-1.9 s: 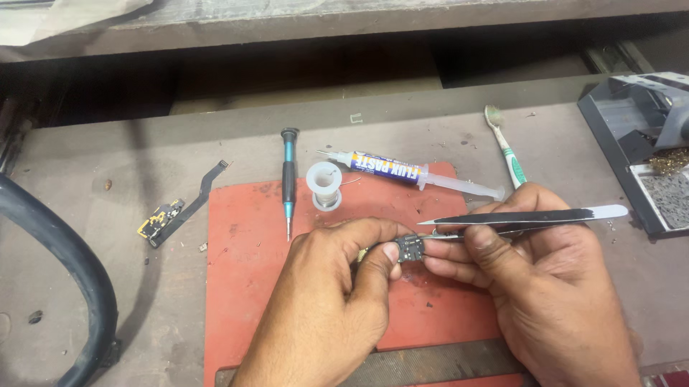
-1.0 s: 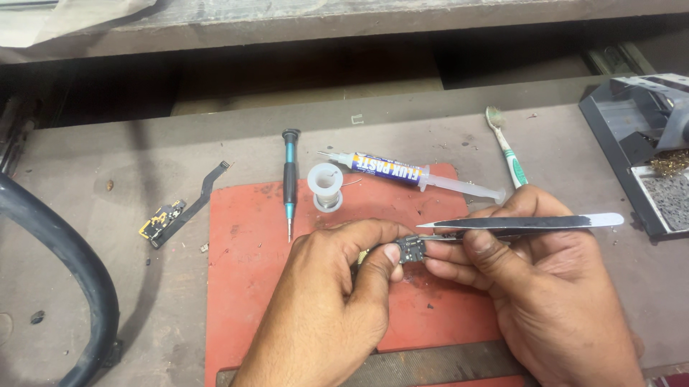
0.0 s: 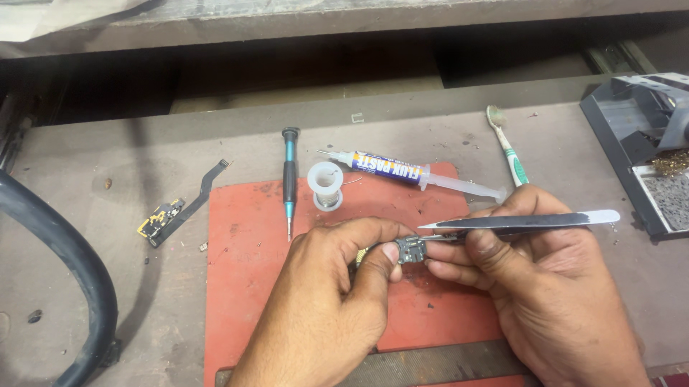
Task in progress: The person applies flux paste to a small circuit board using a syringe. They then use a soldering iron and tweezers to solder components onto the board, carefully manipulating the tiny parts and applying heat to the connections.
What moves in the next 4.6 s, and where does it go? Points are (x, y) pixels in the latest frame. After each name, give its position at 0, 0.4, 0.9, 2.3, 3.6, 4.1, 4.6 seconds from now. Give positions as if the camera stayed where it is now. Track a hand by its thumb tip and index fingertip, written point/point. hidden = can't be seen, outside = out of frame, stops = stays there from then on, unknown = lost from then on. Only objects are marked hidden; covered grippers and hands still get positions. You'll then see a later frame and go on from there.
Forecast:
black and silver tweezers: (520, 221) (520, 224) (519, 222) (520, 231) (523, 237) (523, 234) (530, 230)
right hand: (485, 229)/(484, 233) (486, 231)/(485, 235) (483, 229)/(481, 236) (476, 237)/(480, 239) (472, 239)/(481, 246) (473, 237)/(482, 245) (480, 233)/(484, 239)

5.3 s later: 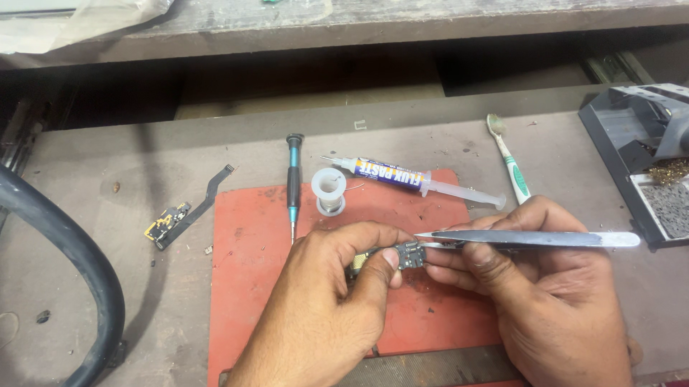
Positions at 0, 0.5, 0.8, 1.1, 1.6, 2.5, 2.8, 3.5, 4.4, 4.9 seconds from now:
small black circuit board: (397, 256) (397, 256) (397, 256) (400, 253) (401, 255) (431, 257) (432, 257) (430, 257) (410, 248) (416, 251)
black and silver tweezers: (527, 238) (525, 241) (522, 242) (534, 233) (536, 256) (471, 253) (463, 254) (483, 253) (554, 222) (517, 249)
left hand: (388, 263)/(409, 254) (390, 259)/(412, 254) (392, 261)/(412, 255) (389, 257)/(409, 245) (403, 259)/(412, 238) (417, 278)/(437, 244) (420, 276)/(436, 243) (417, 271)/(432, 249) (392, 251)/(409, 238) (405, 256)/(419, 243)
right hand: (480, 241)/(483, 247) (475, 243)/(481, 251) (474, 244)/(482, 252) (485, 240)/(485, 205) (475, 233)/(476, 207) (448, 249)/(467, 203) (449, 249)/(457, 206) (456, 255)/(464, 205) (520, 214)/(531, 175) (452, 244)/(458, 212)

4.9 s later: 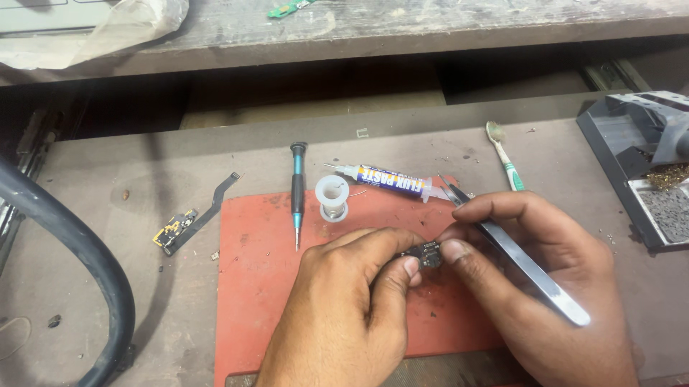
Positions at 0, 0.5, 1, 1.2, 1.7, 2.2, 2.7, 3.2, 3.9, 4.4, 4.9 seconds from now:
small black circuit board: (418, 256) (411, 257) (413, 257) (413, 257) (407, 258) (397, 273) (390, 271) (391, 268) (399, 267) stops
black and silver tweezers: (516, 254) (519, 249) (515, 245) (517, 245) (509, 250) (472, 264) (444, 267) (446, 269) (454, 215) (439, 221) (454, 222)
left hand: (407, 261)/(421, 248) (394, 283)/(401, 239) (400, 279)/(410, 240) (401, 277)/(402, 241) (382, 270)/(396, 239) (369, 270)/(378, 258) (362, 273)/(375, 256) (374, 275)/(380, 254) (384, 236)/(390, 216) (372, 233)/(384, 201) (388, 260)/(397, 233)
right hand: (453, 249)/(459, 218) (460, 248)/(466, 214) (462, 246)/(467, 206) (462, 247)/(467, 207) (456, 256)/(460, 214) (436, 272)/(436, 229) (421, 273)/(426, 241) (437, 264)/(428, 235) (471, 230)/(457, 196) (438, 231)/(443, 212) (430, 203)/(423, 181)

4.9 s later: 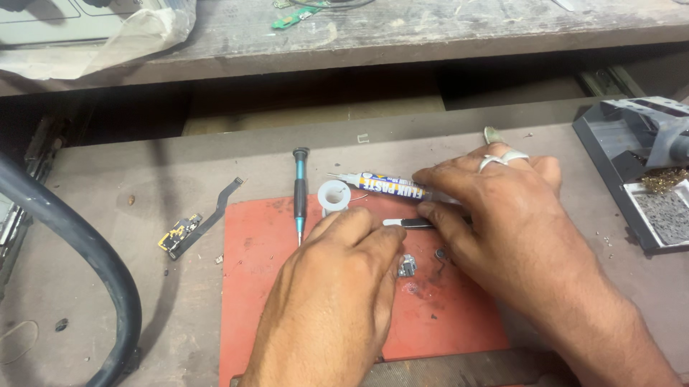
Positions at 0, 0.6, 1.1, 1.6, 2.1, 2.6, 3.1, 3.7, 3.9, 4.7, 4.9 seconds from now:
small black circuit board: (404, 266) (404, 266) (407, 263) (403, 257) (402, 250) stops
flux paste syringe: (418, 192) (491, 237) (519, 270) (534, 302) (534, 314) (529, 310) (527, 310) (532, 317) stops
left hand: (390, 262)/(398, 236) (389, 263)/(396, 231) (383, 270)/(383, 248) (392, 271)/(382, 249) (386, 265)/(387, 234) (388, 267)/(390, 238) stops
right hand: (430, 207)/(424, 185) (498, 260)/(497, 227) (526, 299)/(532, 263) (533, 319)/(543, 289) (529, 330)/(542, 302) (523, 328)/(537, 298) (524, 327)/(534, 300) (527, 336)/(538, 309) (532, 335)/(544, 306) (532, 334)/(540, 308) (536, 331)/(546, 302)

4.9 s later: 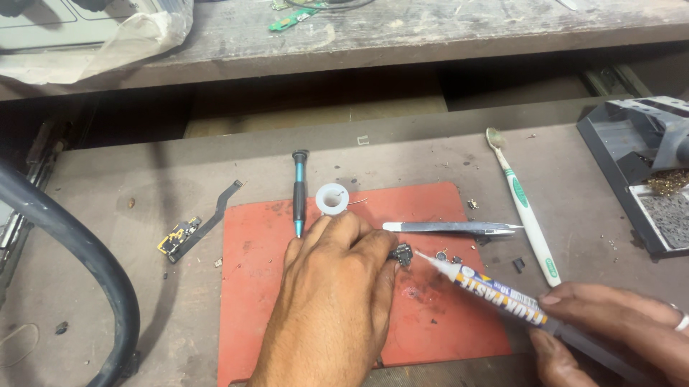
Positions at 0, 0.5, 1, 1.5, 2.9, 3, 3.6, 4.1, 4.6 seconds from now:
small black circuit board: (399, 255) (399, 254) (399, 254) (397, 258) (400, 273) stops
flux paste syringe: (538, 317) (528, 318) (528, 318) (543, 317) (524, 315) stops
right hand: (538, 334)/(548, 305) (524, 334)/(536, 306) (524, 332)/(536, 304) (539, 336)/(552, 303) (519, 332)/(531, 299) (519, 330)/(533, 299) (523, 335)/(537, 305) stops

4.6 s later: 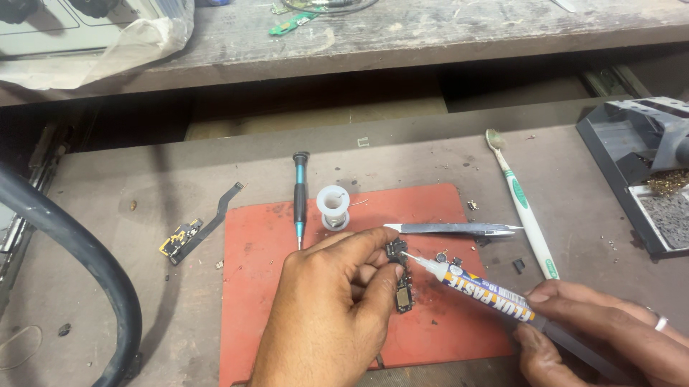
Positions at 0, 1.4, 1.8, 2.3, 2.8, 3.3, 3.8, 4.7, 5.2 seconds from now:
right hand: (522, 337)/(539, 307) (528, 332)/(534, 302) (530, 333)/(536, 300) (533, 331)/(542, 299) (517, 321)/(535, 299) stops

